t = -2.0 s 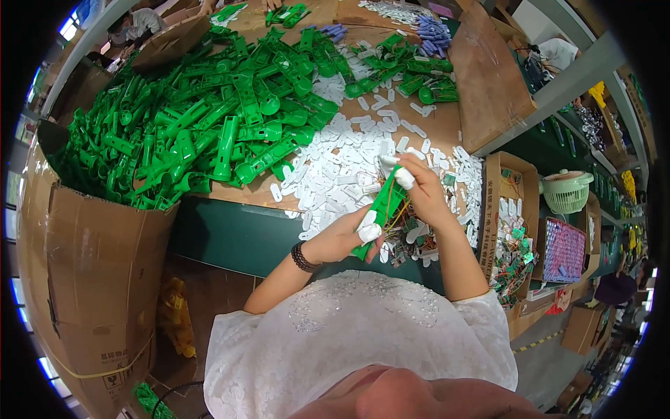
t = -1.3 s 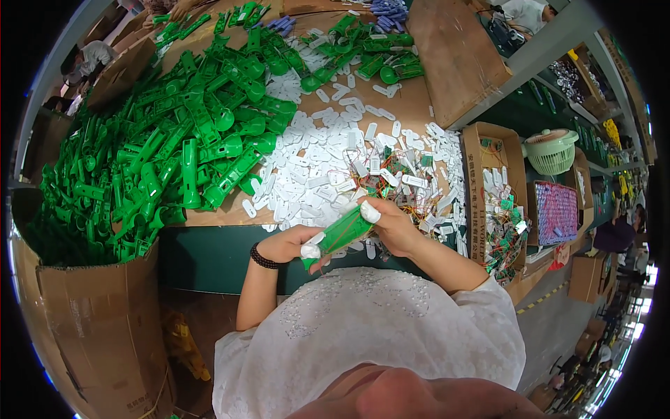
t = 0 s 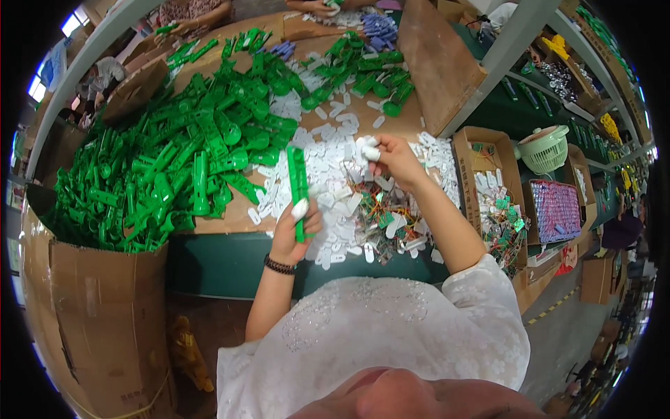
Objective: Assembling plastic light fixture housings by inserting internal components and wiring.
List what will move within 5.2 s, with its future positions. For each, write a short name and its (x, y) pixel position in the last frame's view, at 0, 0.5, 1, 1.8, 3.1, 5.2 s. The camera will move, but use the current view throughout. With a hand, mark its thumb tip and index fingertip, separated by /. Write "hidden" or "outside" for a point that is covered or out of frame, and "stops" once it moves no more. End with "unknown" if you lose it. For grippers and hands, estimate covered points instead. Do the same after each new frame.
green plastic housing: (298, 191) (337, 198) (327, 205) (277, 189) (287, 202) (348, 190)
small white plastic cover: (361, 154) (342, 214) (332, 225) (296, 207) (313, 218) (339, 208)
small circuit board with wires and battery: hidden hidden (419, 150) (409, 154) (338, 208) (350, 218)
left hand: (302, 199)/(306, 208) (322, 197)/(353, 208) (347, 231)/(337, 208) (319, 210)/(299, 182) (328, 213)/(304, 194) (338, 213)/(339, 191)
right hand: (368, 151)/(367, 148) (348, 211)/(347, 210) (419, 166)/(412, 158) (423, 155)/(423, 148) (349, 213)/(348, 203) (348, 211)/(341, 198)

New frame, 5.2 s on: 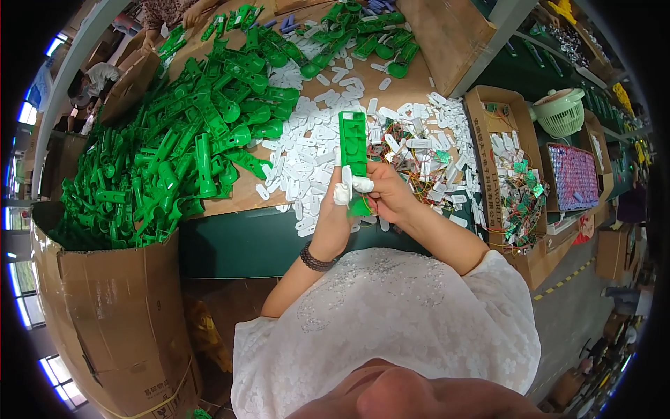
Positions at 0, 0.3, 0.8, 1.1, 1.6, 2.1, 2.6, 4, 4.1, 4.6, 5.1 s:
green plastic housing: (354, 159) (319, 152) (304, 155) (336, 165) (359, 180) (357, 207) (295, 176) (334, 155) (340, 116) (342, 56) (342, 56)
green plastic housing: (247, 161) (247, 161) (247, 161) (247, 161) (247, 161) (247, 161) (247, 161) (247, 161) (247, 161) (277, 167) (333, 176)
small white plastic cover: (347, 179) (312, 176) (294, 176) (326, 185) (352, 203) (336, 228) hidden hidden hidden hidden hidden
small white plastic cover: hidden hidden hidden hidden hidden hidden hidden hidden hidden (352, 136) (334, 172)
small circuit board with wires and battery: (358, 189) (329, 180) (307, 179) (340, 192) (367, 198) (352, 224) (305, 203) (336, 176) hidden hidden hidden
left hand: (345, 184)/(345, 161) (313, 181)/(335, 162) (284, 175)/(315, 170) (320, 183)/(349, 179) (355, 208)/(363, 189) (343, 239)/(354, 228) (316, 211)/(321, 197) (341, 195)/(330, 158) (307, 178)/(301, 148) (271, 179)/(275, 164) (334, 196)/(337, 174)
right hand: (356, 181)/(347, 168) (364, 215)/(348, 182) (400, 147)/(387, 132) (382, 137)/(370, 118) (386, 151)/(376, 135) (370, 167)/(354, 181) (341, 120)/(340, 113) (333, 173)/(330, 168) (334, 117)/(329, 111) (356, 134)/(345, 132) (342, 173)/(336, 167)

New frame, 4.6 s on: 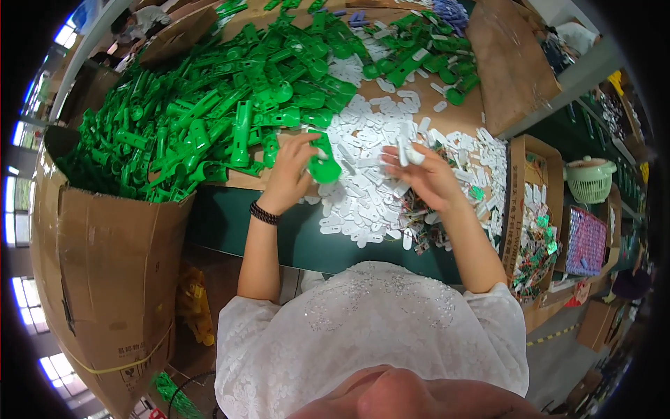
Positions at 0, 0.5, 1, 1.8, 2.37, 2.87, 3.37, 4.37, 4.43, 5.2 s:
green plastic housing: (320, 157) (377, 183) (375, 187) (389, 192) (361, 178) (346, 174) (326, 168) (346, 172) (338, 175) (338, 175)
small white plastic cover: (404, 149) (382, 180) (391, 199) (387, 219) (362, 196) (351, 192) (339, 187) (365, 198) stops
small circuit board with wires and battery: hidden hidden hidden hidden (474, 192) (478, 193) (510, 160) (396, 201) (394, 198) (388, 195)
left hand: (311, 168)/(320, 153) (374, 203)/(380, 181) (374, 209)/(379, 183) (403, 232)/(384, 184) (375, 205)/(370, 179) (365, 197)/(358, 179) (357, 194)/(344, 181) (386, 205)/(375, 181) (383, 203)/(372, 181) (376, 193)/(363, 178)
right hand: (409, 148)/(397, 143) (389, 183)/(384, 175) (396, 208)/(397, 200) (390, 216)/(395, 195) (488, 189)/(486, 180) (490, 194)/(488, 187) (517, 162)/(518, 154) (406, 200)/(407, 187) (404, 201)/(405, 187) (398, 206)/(397, 189)

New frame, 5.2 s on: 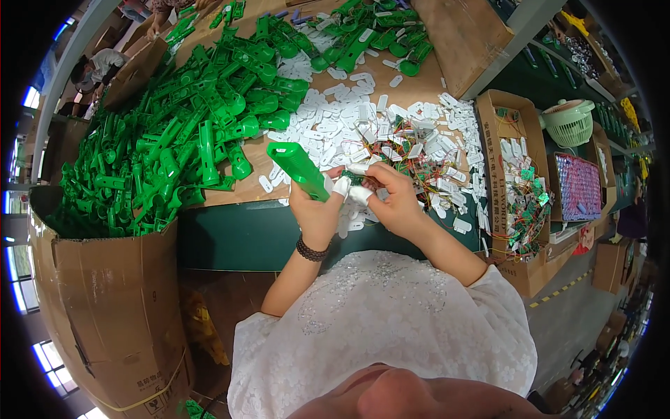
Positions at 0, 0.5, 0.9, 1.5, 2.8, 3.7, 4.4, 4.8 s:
green plastic housing: (299, 172) (339, 155) (334, 158) (356, 165) (335, 155) (374, 170) (354, 193) (347, 165)
small white plastic cover: (329, 185) (331, 181) (328, 184) (345, 191) (322, 182) (371, 194) (334, 200) hidden
small circuit board with wires and battery: (354, 180) (347, 189) (347, 188) (360, 198) (336, 189) hidden (345, 207) hidden
left hand: (342, 181)/(326, 169) (320, 172)/(348, 162) (327, 180)/(349, 163) (341, 193)/(349, 166) (316, 178)/(347, 170) (371, 200)/(355, 172) (327, 199)/(343, 202) (295, 171)/(299, 171)
right hand: (366, 189)/(361, 172) (368, 191)/(360, 178) (369, 190)/(356, 179) (355, 192)/(347, 180) (371, 138)/(369, 115) (399, 145)/(395, 125) (386, 159)/(363, 164) (379, 122)/(366, 132)

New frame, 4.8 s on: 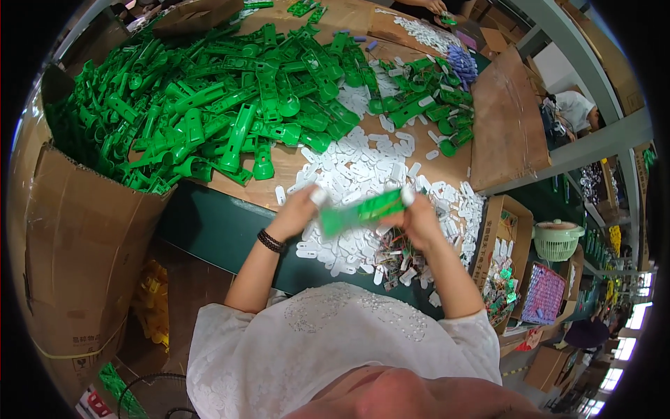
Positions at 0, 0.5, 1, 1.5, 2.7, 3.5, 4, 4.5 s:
green plastic housing: (239, 136) (244, 131) (348, 200) (369, 216) (328, 188) (355, 209) (349, 195) (377, 199)
small white plastic cover: hidden hidden (378, 213) (374, 234) (335, 212) (364, 232) (343, 206) (356, 218)
small circuit board with wires and battery: hidden hidden hidden hidden (487, 209) (384, 232) (384, 223) (372, 233)
left hand: (317, 196)/(318, 197) (243, 148)/(228, 131) (341, 208)/(350, 209) (353, 208)/(379, 225) (356, 217)/(345, 199) (375, 234)/(367, 214) (358, 209)/(369, 194) (358, 212)/(380, 212)
right hand: (410, 187)/(393, 189) (367, 162)/(364, 158) (398, 215)/(386, 202) (380, 238)/(382, 226) (493, 212)/(484, 195) (390, 231)/(391, 223) (393, 235)/(394, 219) (387, 241)/(385, 231)

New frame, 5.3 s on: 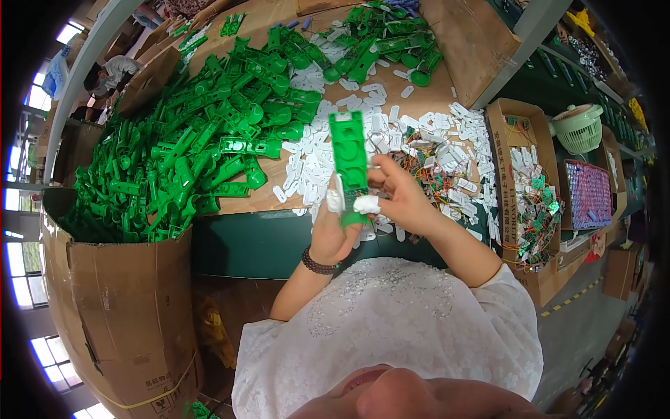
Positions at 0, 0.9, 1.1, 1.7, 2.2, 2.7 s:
green plastic housing: (350, 164) (308, 155) (323, 160) (363, 171) (399, 188) (371, 196)
small white plastic cover: (339, 191) (305, 176) (308, 181) (354, 196) (389, 212) (355, 214)
small circuit board with wires and battery: (355, 197) (321, 184) (324, 189) (364, 201) (399, 213) (366, 220)
left hand: (331, 187)/(353, 168) (304, 176)/(318, 164) (299, 177)/(332, 169) (358, 201)/(357, 173) (387, 215)/(395, 191) (349, 207)/(377, 215)
right hand: (362, 201)/(363, 157) (411, 190)/(397, 170) (425, 158)/(415, 134) (403, 150)/(391, 139) (422, 147)/(413, 132) (393, 150)/(372, 158)

